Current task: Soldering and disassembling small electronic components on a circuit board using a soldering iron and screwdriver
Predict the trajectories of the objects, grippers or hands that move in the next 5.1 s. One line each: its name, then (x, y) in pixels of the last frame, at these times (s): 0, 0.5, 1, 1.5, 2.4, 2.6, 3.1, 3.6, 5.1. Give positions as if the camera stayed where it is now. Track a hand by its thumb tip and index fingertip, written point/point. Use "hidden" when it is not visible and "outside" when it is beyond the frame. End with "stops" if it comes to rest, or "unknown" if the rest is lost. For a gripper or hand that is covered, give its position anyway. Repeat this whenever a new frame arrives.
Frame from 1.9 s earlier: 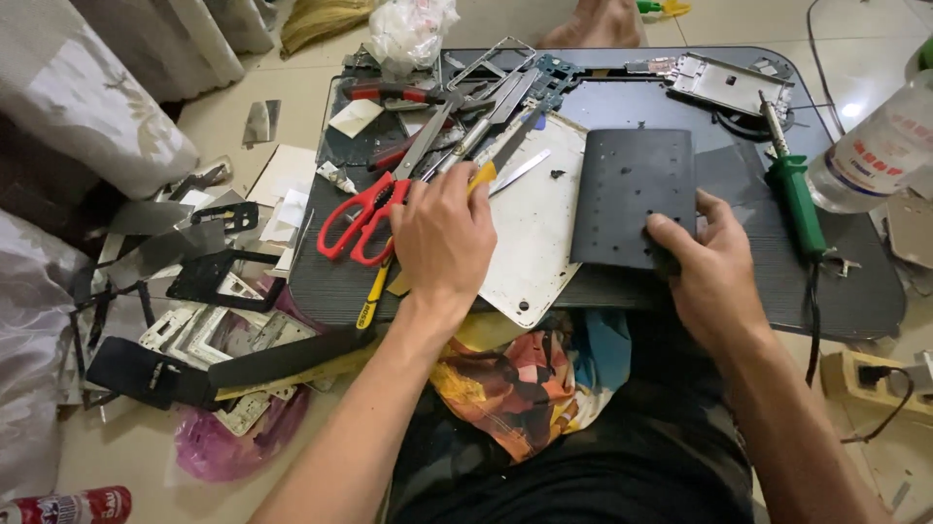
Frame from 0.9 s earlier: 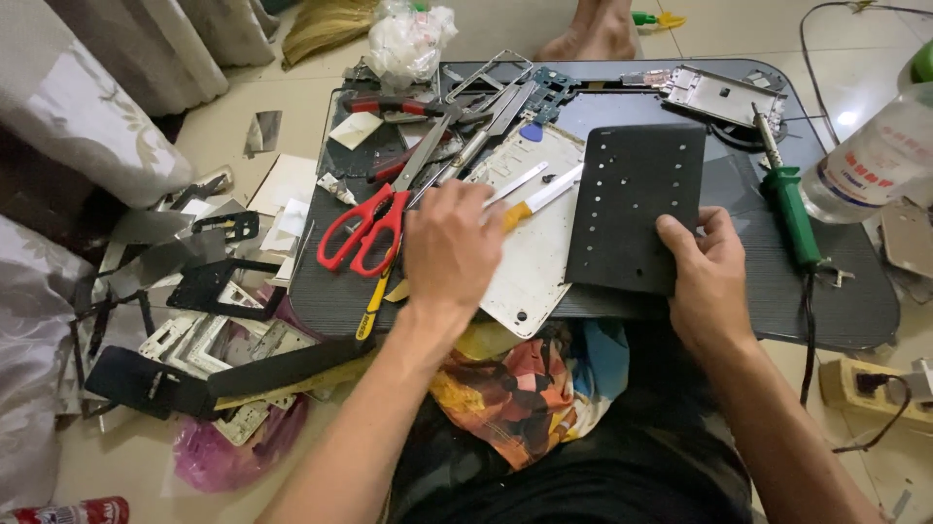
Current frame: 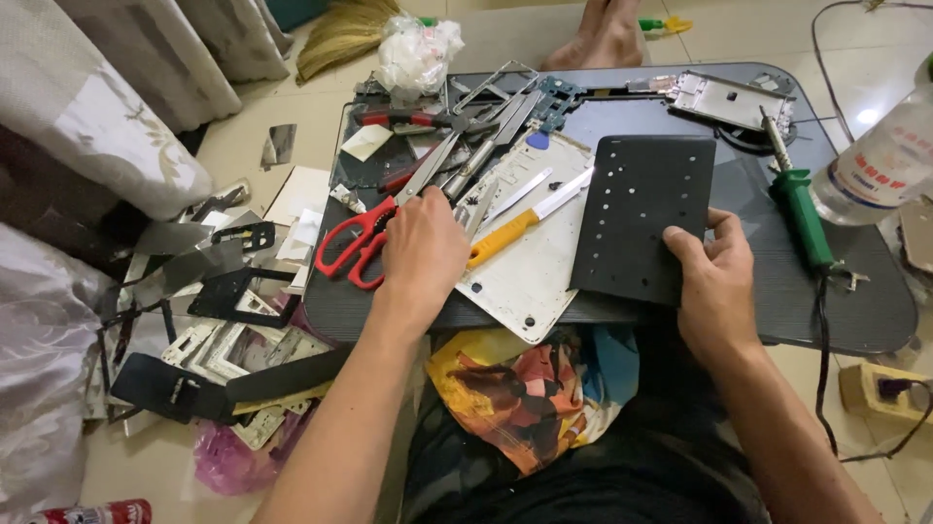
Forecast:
black perforated plastic panel: (643, 217) (631, 204) (612, 188) (608, 197) (605, 201) (575, 229) (570, 235) (572, 234) (564, 251)
small metal blade: (478, 210) (533, 194) (541, 212) (558, 236) (551, 237) (536, 204) (539, 207) (541, 208) (520, 210)
left hand: (449, 228)/(438, 213) (523, 229)/(519, 231) (539, 220)/(539, 223) (555, 236)/(550, 240) (547, 238)/(547, 250) (527, 210)/(525, 225) (536, 212)/(530, 217) (538, 218)/(535, 225) (519, 215)/(513, 222)
right hand: (673, 231)/(685, 212) (652, 214)/(678, 200) (636, 179)/(643, 196) (633, 187)/(658, 186) (647, 193)/(656, 188) (604, 210)/(612, 203) (592, 223)/(615, 202) (598, 219)/(622, 201) (592, 225)/(606, 203)

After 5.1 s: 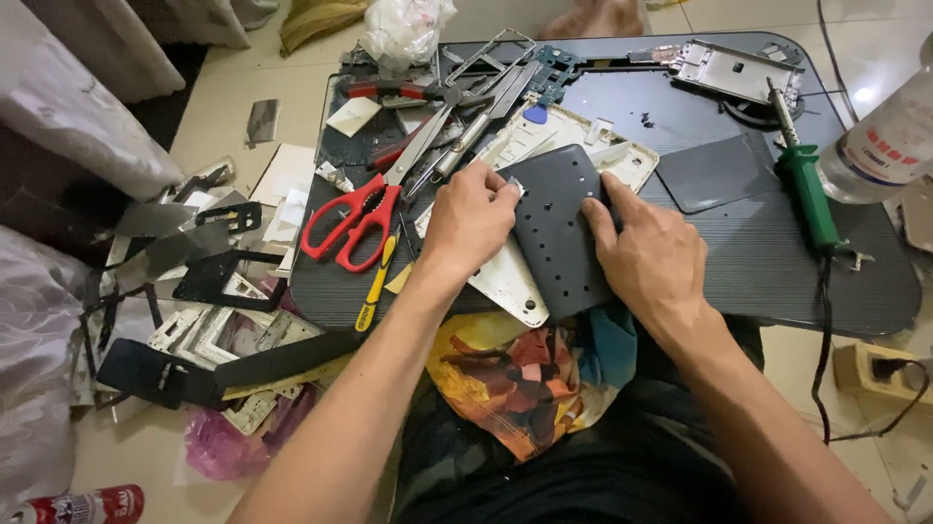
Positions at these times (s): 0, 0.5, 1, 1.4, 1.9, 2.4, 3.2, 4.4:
black perforated plastic panel: (561, 230) (563, 229) (572, 219) (613, 201) (605, 207) (593, 221) (596, 215) (602, 220)
small metal blade: (515, 186) (523, 181) (510, 192) (518, 229) (518, 229) (518, 229) (518, 229) (507, 155)
left hand: (513, 192)/(507, 199) (517, 185)/(515, 192) (510, 200)/(503, 206) (518, 207)/(504, 192) (428, 193)/(437, 189) (451, 240)/(455, 222) (430, 203)/(412, 179) (505, 185)/(518, 224)
right hand: (591, 203)/(606, 178) (597, 204)/(614, 180) (606, 197)/(622, 178) (655, 192)/(669, 187) (646, 201)/(669, 185) (640, 214)/(659, 186) (643, 209)/(662, 185) (634, 184)/(631, 198)

